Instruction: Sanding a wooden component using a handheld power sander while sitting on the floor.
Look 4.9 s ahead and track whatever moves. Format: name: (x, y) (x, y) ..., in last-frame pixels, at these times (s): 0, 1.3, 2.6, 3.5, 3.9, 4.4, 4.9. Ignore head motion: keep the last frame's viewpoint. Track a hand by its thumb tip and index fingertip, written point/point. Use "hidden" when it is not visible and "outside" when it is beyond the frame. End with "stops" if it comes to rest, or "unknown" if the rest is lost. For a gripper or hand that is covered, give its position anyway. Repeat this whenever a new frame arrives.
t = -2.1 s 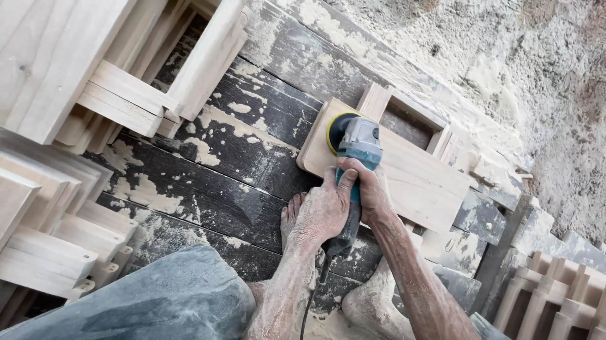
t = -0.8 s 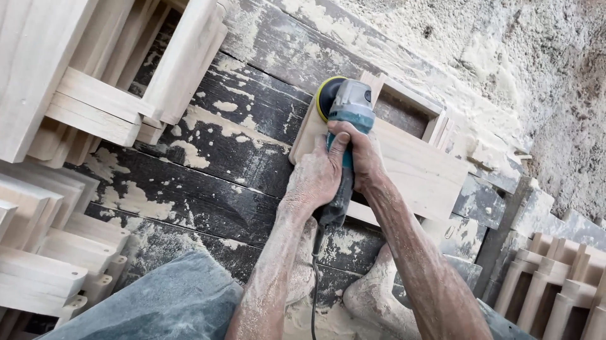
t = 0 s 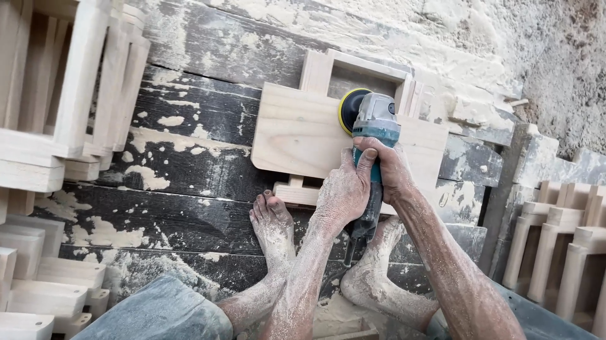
teal power sander with yellow disc: (370, 159) (280, 149) (447, 178) (438, 201) (439, 211) (408, 220) (372, 230)
left hand: (371, 145)/(355, 158) (271, 136)/(272, 145) (478, 172)/(444, 175) (443, 185)/(420, 183) (441, 198)/(421, 192) (409, 212)/(394, 206) (383, 232)/(371, 230)
right hand: (350, 139)/(359, 145) (247, 125)/(262, 126) (438, 154)/(432, 154) (462, 176)/(443, 169) (457, 193)/(441, 189) (414, 206)/(402, 205) (348, 211)/(354, 209)

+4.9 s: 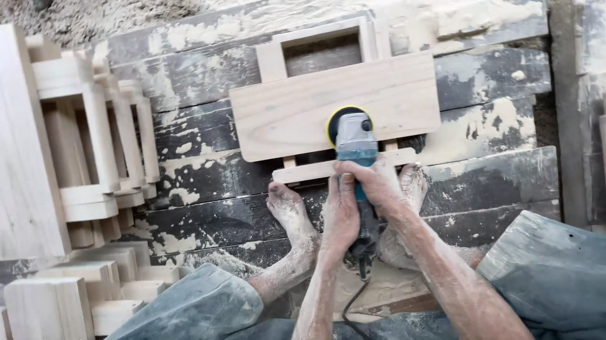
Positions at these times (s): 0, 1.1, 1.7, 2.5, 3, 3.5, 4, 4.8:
teal power sander with yellow disc: (358, 178) (444, 160) (256, 194) (346, 179) (423, 152) (254, 178) (425, 137) (246, 155)
left hand: (355, 174)/(359, 178) (447, 150)/(431, 157) (230, 192)/(252, 188) (339, 178)/(346, 176) (420, 143)/(412, 152) (230, 177)/(249, 175) (420, 126)/(417, 142) (219, 154)/(244, 156)
right hand: (330, 167)/(342, 164) (430, 139)/(441, 150) (224, 188)/(243, 182) (320, 176)/(331, 170) (409, 133)/(420, 142) (222, 172)/(242, 166) (408, 124)/(418, 122) (219, 148)/(236, 141)

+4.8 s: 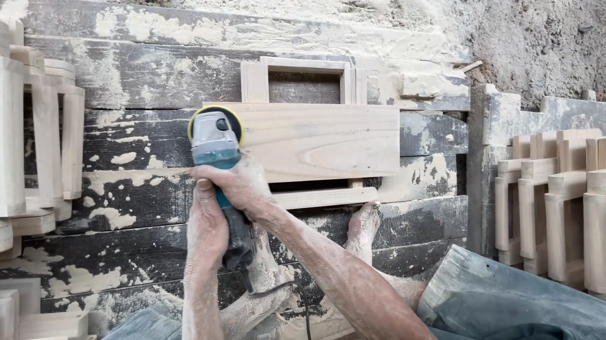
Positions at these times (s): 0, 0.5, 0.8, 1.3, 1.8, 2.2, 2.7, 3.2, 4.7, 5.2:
teal power sander with yellow disc: (223, 181) (377, 169) (412, 158) (224, 158) (361, 151) (454, 154) (505, 168) (560, 203) (368, 124) (274, 128)
folded wooden stool with plank top: (303, 140) (303, 140) (303, 140) (303, 140) (303, 140) (303, 140) (307, 144) (314, 101) (302, 152) (302, 152)
left hand: (198, 180)/(217, 181) (383, 158)/(373, 169) (421, 146)/(399, 159) (206, 156)/(217, 157) (368, 139)/(356, 147) (411, 126)/(400, 117) (313, 70)/(315, 63) (325, 157)/(334, 152) (375, 112)/(355, 114) (265, 116)/(261, 120)
right hand: (193, 172)/(209, 163) (355, 153)/(360, 154) (401, 138)/(404, 144) (180, 141)/(204, 144) (340, 133)/(347, 132) (457, 131)/(453, 137) (520, 144)/(501, 140) (590, 183)/(561, 169) (350, 102)/(357, 106) (251, 110)/(262, 117)

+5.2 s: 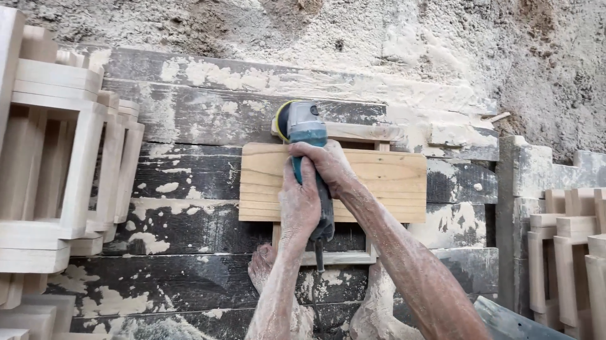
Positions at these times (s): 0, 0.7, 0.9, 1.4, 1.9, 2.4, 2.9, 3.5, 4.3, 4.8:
teal power sander with yellow disc: (309, 165) (427, 162) (384, 158) (298, 165) (402, 165) (440, 207) (260, 205) (281, 204) (447, 209) (274, 197)
left hand: (304, 155)/(297, 157) (437, 156)/(415, 158) (389, 150)/(373, 151) (291, 154)/(286, 157) (408, 158)/(389, 158) (452, 202)/(426, 196) (250, 202)/(251, 197) (274, 201)/(271, 199) (455, 207)/(430, 207) (268, 193)/(269, 192)
right hand: (289, 148)/(298, 154) (411, 145)/(417, 150) (366, 139)/(373, 146) (280, 149)/(289, 155) (387, 142)/(394, 148) (426, 182)/(433, 191) (236, 191)/(248, 196) (259, 190)/(270, 195) (434, 192)/(440, 198) (254, 181)/(263, 183)

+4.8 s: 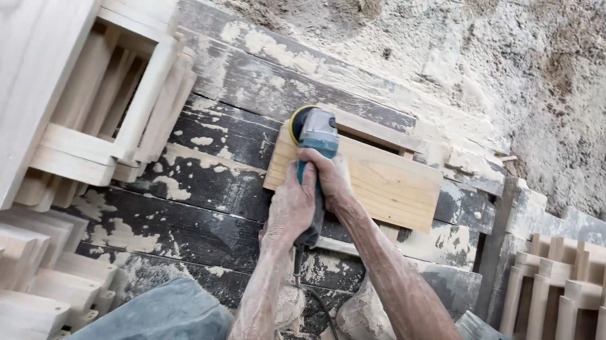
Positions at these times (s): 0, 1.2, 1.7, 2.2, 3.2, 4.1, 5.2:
teal power sander with yellow disc: (313, 170) (454, 215) (300, 190) (392, 227) (286, 208) (440, 256) (353, 251)
left hand: (314, 164)/(306, 166) (464, 212)/(439, 215) (302, 189)/(295, 187) (394, 228)/(377, 222) (282, 204)/(279, 203) (443, 254)/(419, 247) (359, 256)/(345, 246)
right hand: (299, 151)/(305, 156) (445, 194)/(450, 203) (282, 171)/(289, 177) (377, 213)/(381, 215) (264, 188)/(273, 193) (432, 239)/(434, 246) (331, 239)/(337, 241)

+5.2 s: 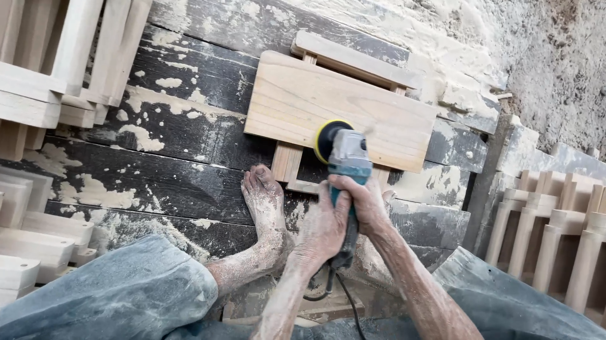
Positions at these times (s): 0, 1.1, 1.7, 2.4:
teal power sander with yellow disc: (347, 187) (280, 147) (415, 197) (440, 229)
left hand: (352, 189)/(338, 184) (272, 151)/(274, 145) (376, 259)/(386, 233) (407, 323)/(413, 277)
right hand: (322, 176)/(329, 178) (257, 130)/(264, 129) (424, 178)/(406, 172) (453, 197)/(427, 194)

